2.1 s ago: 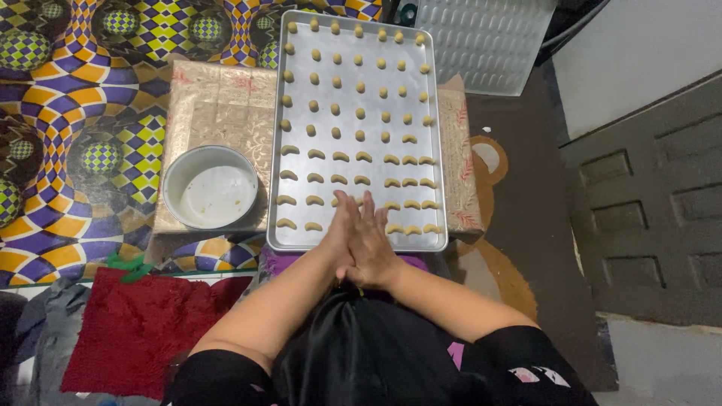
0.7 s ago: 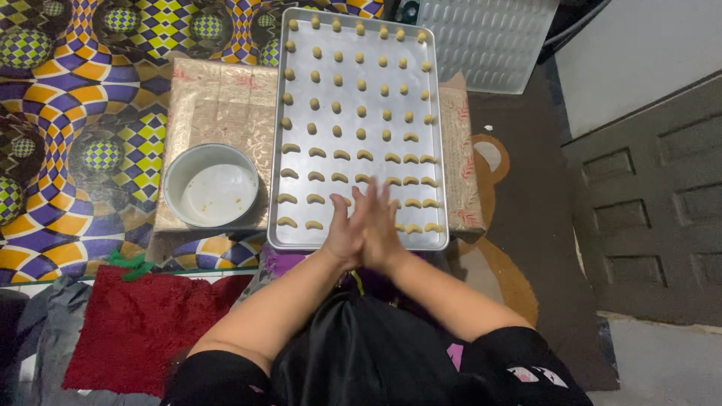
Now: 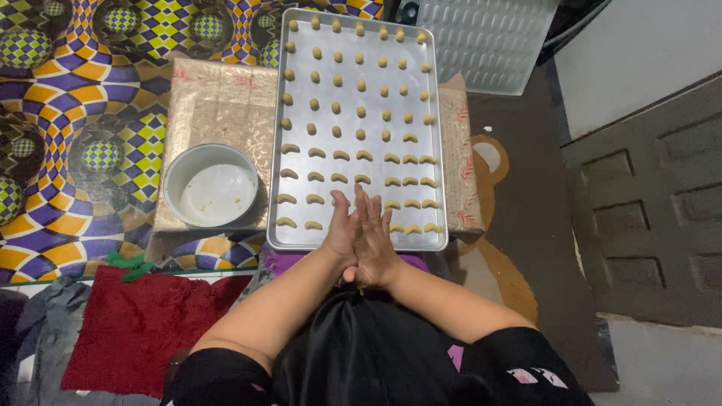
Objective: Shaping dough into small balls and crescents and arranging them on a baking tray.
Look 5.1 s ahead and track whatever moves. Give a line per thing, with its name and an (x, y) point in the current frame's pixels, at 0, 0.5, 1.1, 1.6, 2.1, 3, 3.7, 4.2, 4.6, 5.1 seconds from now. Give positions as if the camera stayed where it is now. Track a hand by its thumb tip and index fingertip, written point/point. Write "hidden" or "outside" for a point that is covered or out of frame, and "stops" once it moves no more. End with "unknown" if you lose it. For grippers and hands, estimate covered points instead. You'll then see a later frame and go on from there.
yellow dough piece: hidden (363, 230) (364, 226) (360, 234) (391, 191) (426, 143) (426, 141) stops
left hand: (328, 191)/(372, 185) (327, 188)/(369, 180) (320, 188)/(378, 190) (344, 184)/(358, 181) (359, 193)/(361, 189) (359, 236)/(349, 204) (361, 238)/(352, 203) stops
right hand: (340, 267)/(355, 203) (348, 228)/(370, 181) (391, 213)/(389, 167) (361, 238)/(361, 228) (361, 236)/(361, 233) (425, 146)/(427, 137) (409, 142)/(410, 130) (427, 146)/(426, 129) (424, 145)/(424, 134) (420, 142)/(419, 128)

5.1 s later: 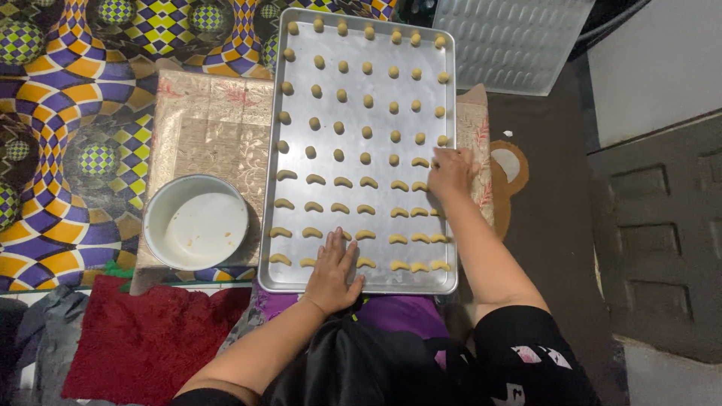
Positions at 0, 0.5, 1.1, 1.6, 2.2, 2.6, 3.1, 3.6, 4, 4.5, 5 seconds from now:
yellow dough piece: (394, 160) (397, 160) (352, 256) hidden hidden hidden hidden hidden hidden hidden hidden
left hand: (361, 278)/(356, 241) (363, 274)/(357, 238) (341, 217)/(364, 221) (319, 231)/(371, 236) (321, 287)/(353, 245) (321, 238)/(370, 245) (313, 234)/(371, 253) (331, 237)/(390, 258) (323, 237)/(383, 262) (332, 265)/(374, 254) (324, 235)/(369, 243)
right hand: (431, 167)/(431, 151) (393, 167)/(397, 154) (346, 260)/(348, 248) (347, 274)/(367, 221) (335, 298)/(363, 241) (314, 341)/(337, 264) (331, 318)/(354, 244) (354, 279)/(378, 226) (347, 274)/(377, 225) (345, 275)/(374, 225) (318, 327)/(346, 247)

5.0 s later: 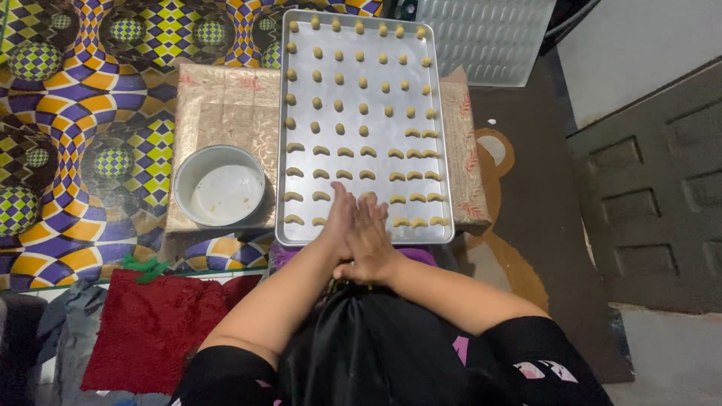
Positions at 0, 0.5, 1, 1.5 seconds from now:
left hand: (330, 186)/(371, 192) (328, 183)/(380, 192) (331, 185)/(389, 200) (339, 188)/(391, 213)
right hand: (330, 268)/(350, 193) (346, 231)/(368, 184) (353, 210)/(381, 169) (342, 227)/(368, 177)

